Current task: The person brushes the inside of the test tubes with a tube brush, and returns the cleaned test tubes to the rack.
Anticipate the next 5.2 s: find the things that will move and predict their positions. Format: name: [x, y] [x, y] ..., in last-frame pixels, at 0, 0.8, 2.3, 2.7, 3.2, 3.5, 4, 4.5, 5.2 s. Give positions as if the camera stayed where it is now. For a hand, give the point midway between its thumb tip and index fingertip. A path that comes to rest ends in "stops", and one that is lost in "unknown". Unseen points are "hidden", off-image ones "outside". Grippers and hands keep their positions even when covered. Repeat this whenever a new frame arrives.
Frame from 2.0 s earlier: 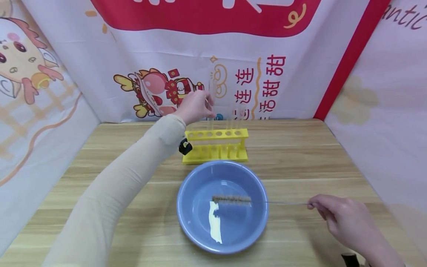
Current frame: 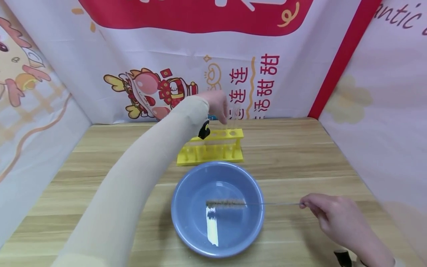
wire-handled tube brush: [258, 204] [258, 202] [241, 194] [250, 188] [247, 190] [245, 192] [231, 195] [228, 198] [220, 199]
clear glass test tube: [224, 129] [232, 103] [164, 182] [152, 186] [152, 186] [153, 188] [158, 190] [164, 191] [167, 193]
left hand: [223, 122] [231, 99] [175, 178] [162, 180] [161, 182] [162, 186] [165, 189] [172, 193] [179, 195]
right hand: [301, 204] [302, 206] [272, 191] [295, 195] [295, 195] [293, 196] [277, 202] [281, 200] [273, 201]

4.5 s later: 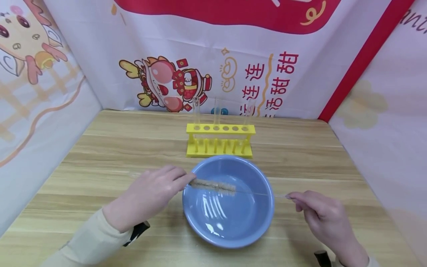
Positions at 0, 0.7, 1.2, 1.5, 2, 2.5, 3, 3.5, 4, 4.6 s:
wire-handled tube brush: [242, 191] [234, 191] [231, 190] [226, 192] [216, 190] [211, 187] [209, 188] [214, 190] [218, 186] [222, 187]
clear glass test tube: [178, 179] [182, 181] [186, 182] [190, 184] [197, 185] [202, 185] [203, 185] [201, 186] [197, 182] [195, 181]
left hand: [186, 182] [193, 184] [199, 186] [205, 188] [211, 189] [217, 189] [216, 191] [209, 191] [203, 185] [200, 186]
right hand: [295, 197] [288, 197] [281, 198] [277, 198] [269, 199] [263, 198] [261, 192] [263, 193] [264, 193] [268, 199]

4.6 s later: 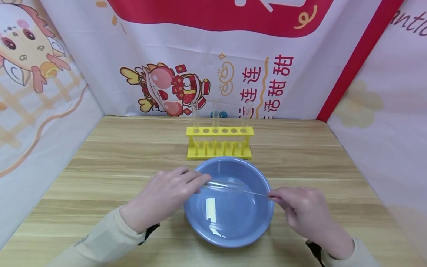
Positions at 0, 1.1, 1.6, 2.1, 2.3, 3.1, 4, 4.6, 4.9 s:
wire-handled tube brush: [222, 187] [232, 189] [237, 191] [238, 191] [239, 192] [240, 194] [233, 198] [215, 196] [203, 194]
clear glass test tube: [195, 182] [188, 180] [184, 180] [181, 181] [180, 182] [178, 184] [183, 186] [191, 190] [195, 191]
left hand: [200, 187] [191, 181] [187, 181] [182, 182] [181, 181] [181, 184] [188, 188] [195, 190] [200, 192]
right hand: [266, 197] [280, 202] [285, 203] [287, 205] [288, 205] [303, 199] [290, 203] [268, 205] [257, 205]

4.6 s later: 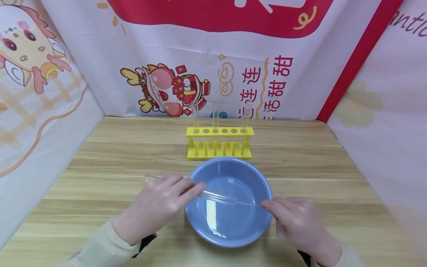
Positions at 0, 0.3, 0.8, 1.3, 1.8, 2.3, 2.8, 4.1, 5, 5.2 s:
wire-handled tube brush: [215, 197] [203, 194] [202, 191] [207, 192] [214, 188] [223, 187] [229, 187] [240, 190] [239, 187] [239, 191]
clear glass test tube: [191, 190] [195, 191] [195, 188] [197, 189] [195, 186] [190, 183] [188, 183] [183, 185] [177, 183] [177, 186]
left hand: [195, 190] [200, 192] [199, 189] [201, 192] [197, 191] [192, 187] [189, 186] [182, 187] stops
right hand: [268, 206] [257, 205] [256, 193] [260, 190] [264, 191] [273, 192] [281, 195] [294, 197] [295, 190] [294, 193]

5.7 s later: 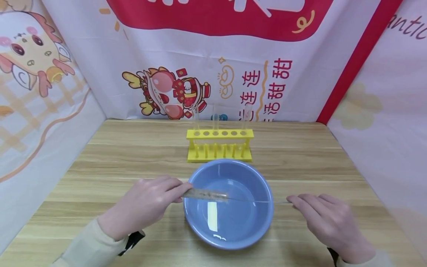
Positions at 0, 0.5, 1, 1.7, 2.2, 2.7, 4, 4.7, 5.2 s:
wire-handled tube brush: [239, 199] [228, 198] [214, 196] [203, 191] [206, 195] [210, 193] [229, 192] [235, 192] [242, 193]
clear glass test tube: [183, 192] [187, 190] [188, 190] [197, 189] [197, 193] [193, 192] [182, 188] [179, 187] [174, 187]
left hand: [184, 194] [188, 191] [192, 192] [198, 192] [199, 198] [196, 196] [189, 192] [186, 189] [181, 189]
right hand: [289, 200] [277, 203] [260, 204] [253, 191] [256, 191] [260, 192] [277, 196] [282, 196] [286, 197]

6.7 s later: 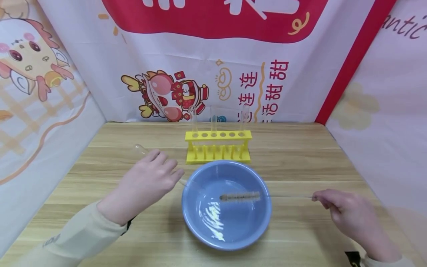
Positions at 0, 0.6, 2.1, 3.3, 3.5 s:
clear glass test tube: [163, 168] [197, 162] [234, 116] [232, 131] [232, 131]
left hand: [171, 171] [198, 163] [233, 118] [238, 122] [243, 121]

